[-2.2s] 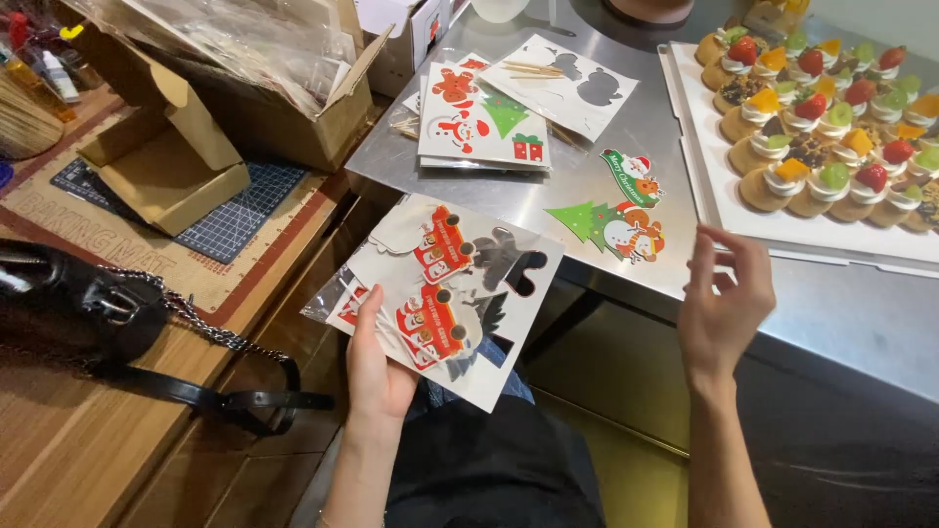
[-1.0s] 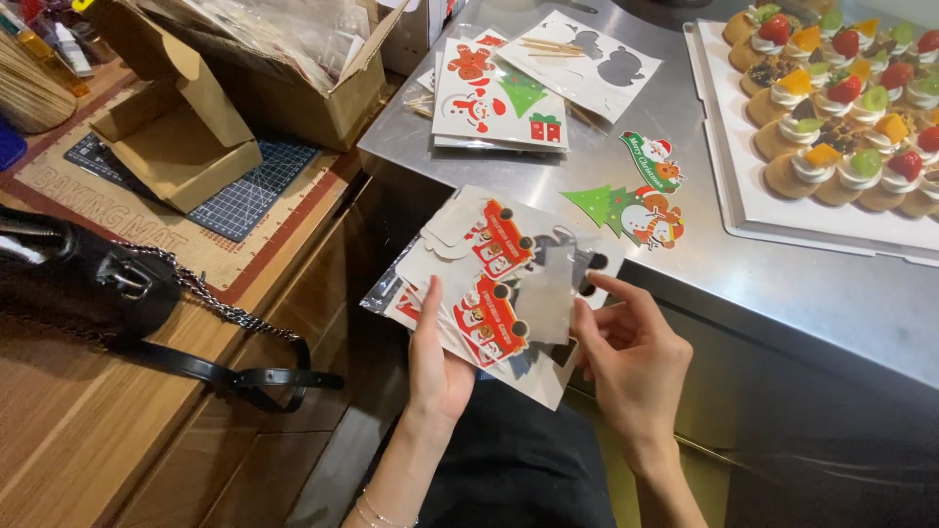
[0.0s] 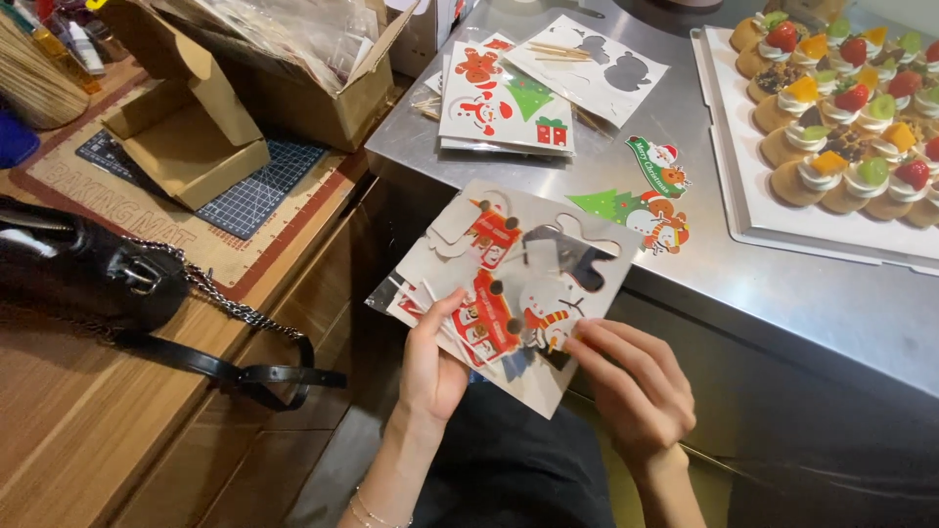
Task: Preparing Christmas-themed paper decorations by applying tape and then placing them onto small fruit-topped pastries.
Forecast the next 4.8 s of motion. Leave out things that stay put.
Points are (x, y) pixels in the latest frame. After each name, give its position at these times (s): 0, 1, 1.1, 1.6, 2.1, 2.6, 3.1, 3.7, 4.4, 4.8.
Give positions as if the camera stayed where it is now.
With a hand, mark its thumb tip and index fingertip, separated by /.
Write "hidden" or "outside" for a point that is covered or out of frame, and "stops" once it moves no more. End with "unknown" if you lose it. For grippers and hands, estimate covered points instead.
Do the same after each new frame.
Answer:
plastic packet of Christmas cutout sheets: (511, 293) (547, 322) (544, 317) (503, 296) (510, 298) (525, 322) (521, 315) (523, 318) (517, 316) (525, 320)
red Christmas bus cutout: (491, 235) (526, 294) (523, 293) (663, 223) stops
snowman paper cutout: (552, 320) (503, 348) (494, 342) (456, 318) (471, 322) (475, 329) (477, 325) (477, 330) (476, 334) (485, 333)
left hand: (462, 293)/(462, 265) (495, 309)/(505, 289) (488, 305)/(498, 284) (436, 273)/(454, 271) (460, 286)/(465, 263) (448, 292)/(487, 262) (457, 294)/(484, 265) (454, 300)/(490, 273) (451, 295)/(481, 269) (453, 291)/(493, 268)
right hand: (576, 350)/(569, 340) (530, 323)/(523, 294) (545, 322)/(524, 302) (676, 246)/(672, 229) (562, 330)/(546, 291) (498, 340)/(507, 328) (493, 348)/(496, 287) (492, 353)/(490, 310) (500, 335)/(509, 292) (504, 339)/(514, 302)

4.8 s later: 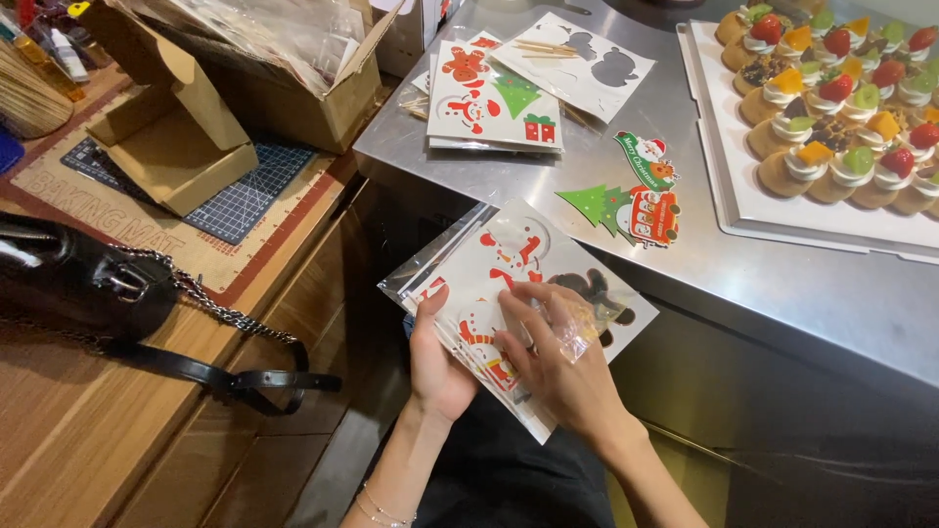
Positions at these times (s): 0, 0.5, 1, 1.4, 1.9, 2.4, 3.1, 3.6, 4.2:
plastic packet of Christmas cutout sheets: (518, 315) (529, 311) (511, 315) (455, 316) (467, 319) (492, 320) (476, 305) (443, 286) (433, 199)
thin white stick: hidden hidden hidden hidden hidden hidden (464, 329) (587, 276) (657, 211)
thin white stick: hidden hidden hidden hidden hidden hidden hidden (579, 278) (660, 206)
left hand: (445, 288)/(485, 264) (411, 282)/(475, 255) (426, 284)/(458, 272) (373, 308)/(399, 294) (370, 303)/(414, 288) (417, 309)/(436, 294) (398, 303)/(418, 285) (357, 302)/(387, 270) (373, 196)/(378, 175)
right hand: (497, 335)/(506, 297) (502, 330)/(489, 292) (490, 308)/(487, 281) (453, 373)/(444, 336) (485, 350)/(463, 323) (508, 315)/(494, 298) (506, 343)/(504, 340) (635, 294)/(639, 294) (665, 226)/(670, 230)

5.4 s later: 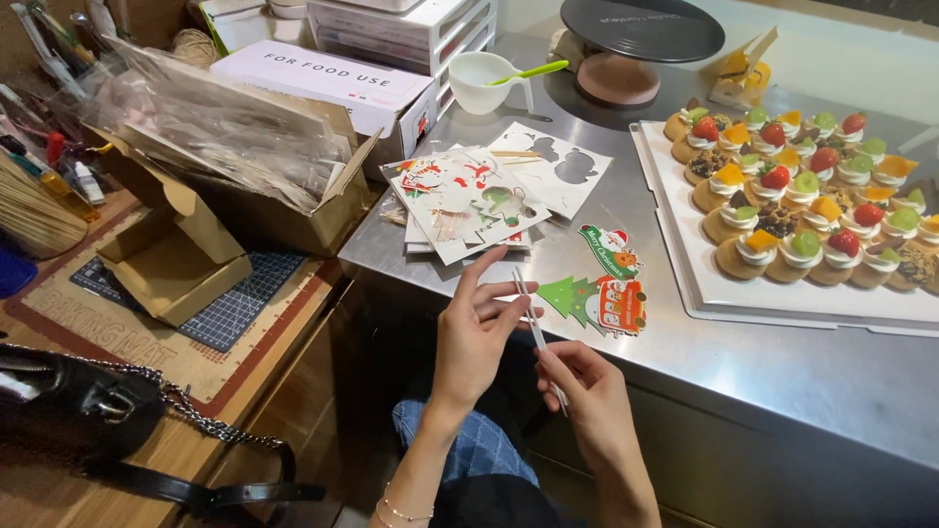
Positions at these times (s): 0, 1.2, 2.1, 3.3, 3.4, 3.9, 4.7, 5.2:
green paper Christmas tree: (566, 298) (565, 302) (422, 318) (185, 349) (180, 347) (195, 352) (184, 369) (115, 401)
thin white stick: (534, 330) hidden (437, 269) (243, 287) (241, 287) (255, 293) (193, 337) (144, 368)
thin white stick: (540, 337) (617, 312) (630, 324) stops
black handbag with chain strap: (70, 411) (70, 411) (70, 411) outside outside outside stops
blue tape dispenser with pink scissors: (12, 271) (12, 271) (12, 271) (12, 271) (12, 271) outside (40, 455) (23, 463)
roll of cream tape: hidden hidden outside outside outside outside outside (5, 443)
left hand: (527, 299)/(507, 250) (549, 344)/(558, 303) (401, 284)/(407, 277) unknown
right hand: (538, 355)/(535, 361) (639, 286)/(645, 286) (446, 283)/(439, 283) (188, 321)/(191, 339) (181, 321)/(183, 334) (196, 326)/(198, 338) (194, 359)/(212, 341) (109, 403)/(118, 394)

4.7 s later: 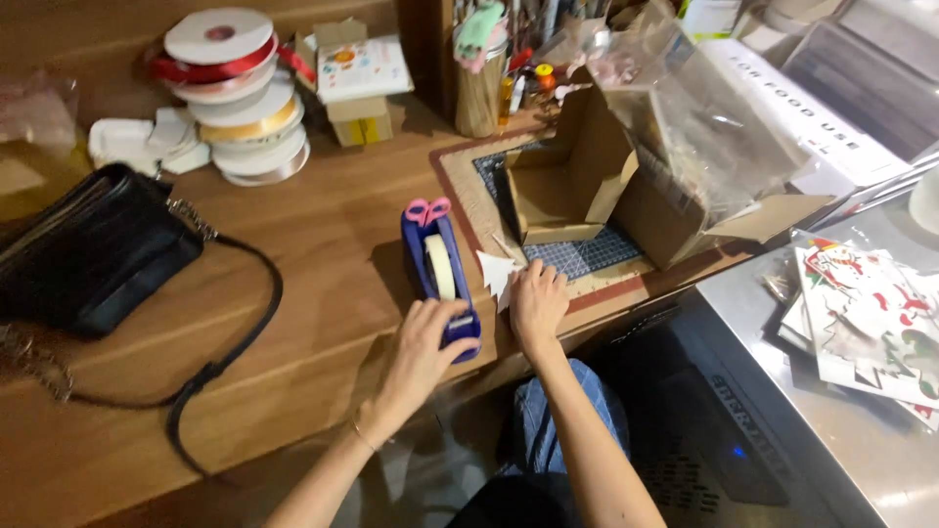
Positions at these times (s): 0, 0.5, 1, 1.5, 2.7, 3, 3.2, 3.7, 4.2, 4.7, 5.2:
thin white stick: (508, 251) (504, 266) (517, 269) stops
roll of cream tape: (439, 265) (440, 269) (566, 370) (608, 386) (637, 403) (610, 389) (644, 422) (658, 408) (673, 424) (698, 429) (697, 421)
left hand: (481, 347)/(467, 310) (446, 255)/(429, 251) (576, 424)/(566, 405) (607, 381)/(601, 336) (642, 437)/(632, 370) (621, 422)/(589, 345) (652, 448)/(652, 407) (655, 421)/(650, 397) (649, 434)/(662, 419) (653, 435)/(658, 444) (653, 423)/(653, 427)
right hand: (516, 275)/(536, 272) (512, 293)/(511, 287) (590, 415)/(577, 367) (601, 431)/(609, 396) (672, 403)/(638, 374) (603, 436)/(604, 407) (676, 416)/(644, 394) (671, 411)/(658, 372) (651, 442)/(654, 389) (650, 454)/(659, 400) (653, 440)/(668, 390)

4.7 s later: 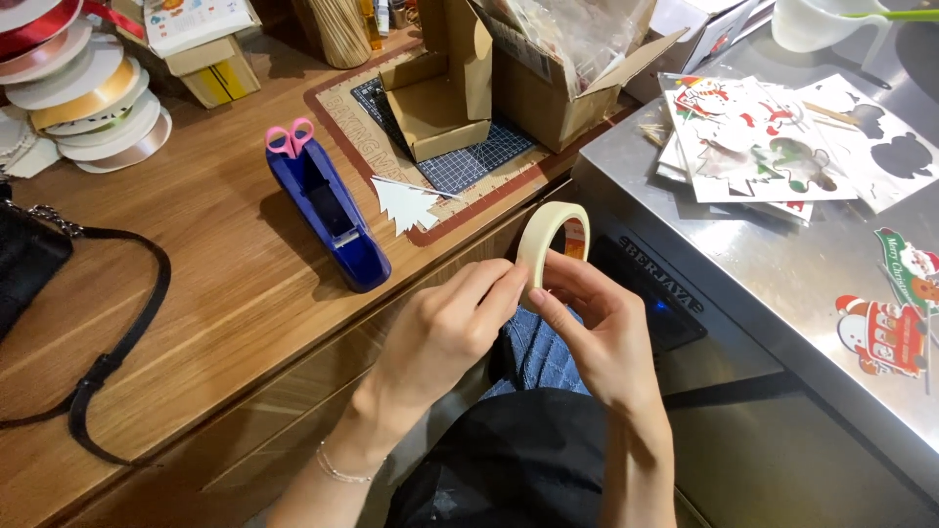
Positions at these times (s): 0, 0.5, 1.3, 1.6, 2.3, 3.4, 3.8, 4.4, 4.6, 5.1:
roll of cream tape: (553, 251) (557, 247) (565, 247) (549, 250) (487, 231) (285, 291) (267, 207) (319, 198) stops
left hand: (517, 272)/(523, 279) (521, 264)/(524, 270) (518, 263)/(523, 272) (514, 255)/(507, 271) (458, 256)/(440, 242) (322, 303)/(319, 274) (324, 231)/(316, 211) (353, 234)/(351, 223) (355, 236)/(359, 216) (362, 237)/(361, 215)
right hand: (525, 295)/(528, 245) (528, 283)/(536, 234) (533, 288)/(549, 237) (521, 288)/(537, 237) (507, 282)/(495, 250) (344, 304)/(342, 311) (328, 251)/(337, 258) (365, 263)/(362, 275) (363, 259)/(363, 273) (365, 292)/(370, 309)

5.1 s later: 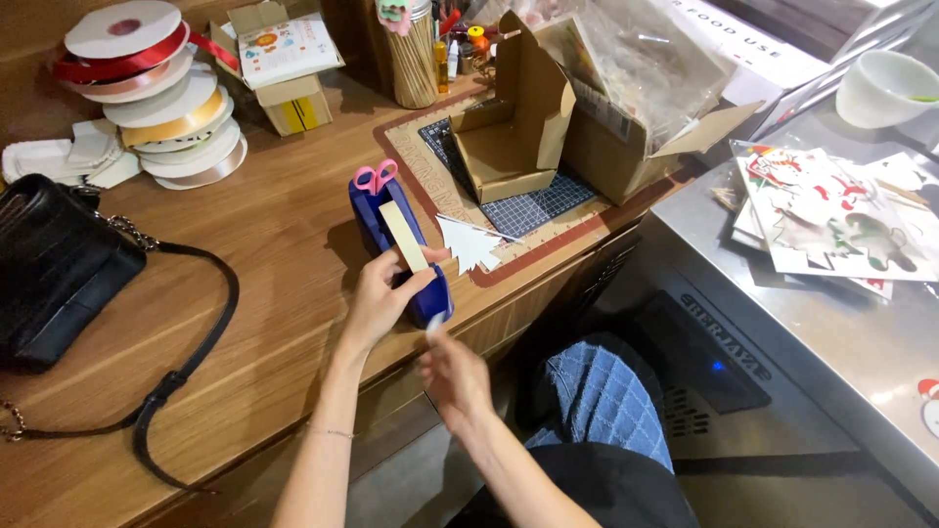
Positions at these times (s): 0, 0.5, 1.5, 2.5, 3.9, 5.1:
green paper Christmas tree: (469, 245) (466, 241) (555, 274) (626, 246) (686, 348) (688, 345)
thin white stick: (480, 229) (479, 228) (570, 264) (627, 270) (677, 378) (680, 372)
small piece of tape: (436, 326) (492, 249) (583, 287) (665, 274) (745, 282) (755, 277)
left hand: (441, 276)/(441, 255) (513, 314)/(490, 262) (539, 318)/(561, 316) (650, 273)/(626, 250) (696, 387)/(681, 353) (700, 385)/(683, 354)
right hand: (430, 327)/(432, 345) (507, 245)/(505, 214) (577, 321)/(578, 303) (628, 340)/(662, 284) (693, 329)/(743, 291) (689, 331)/(750, 289)

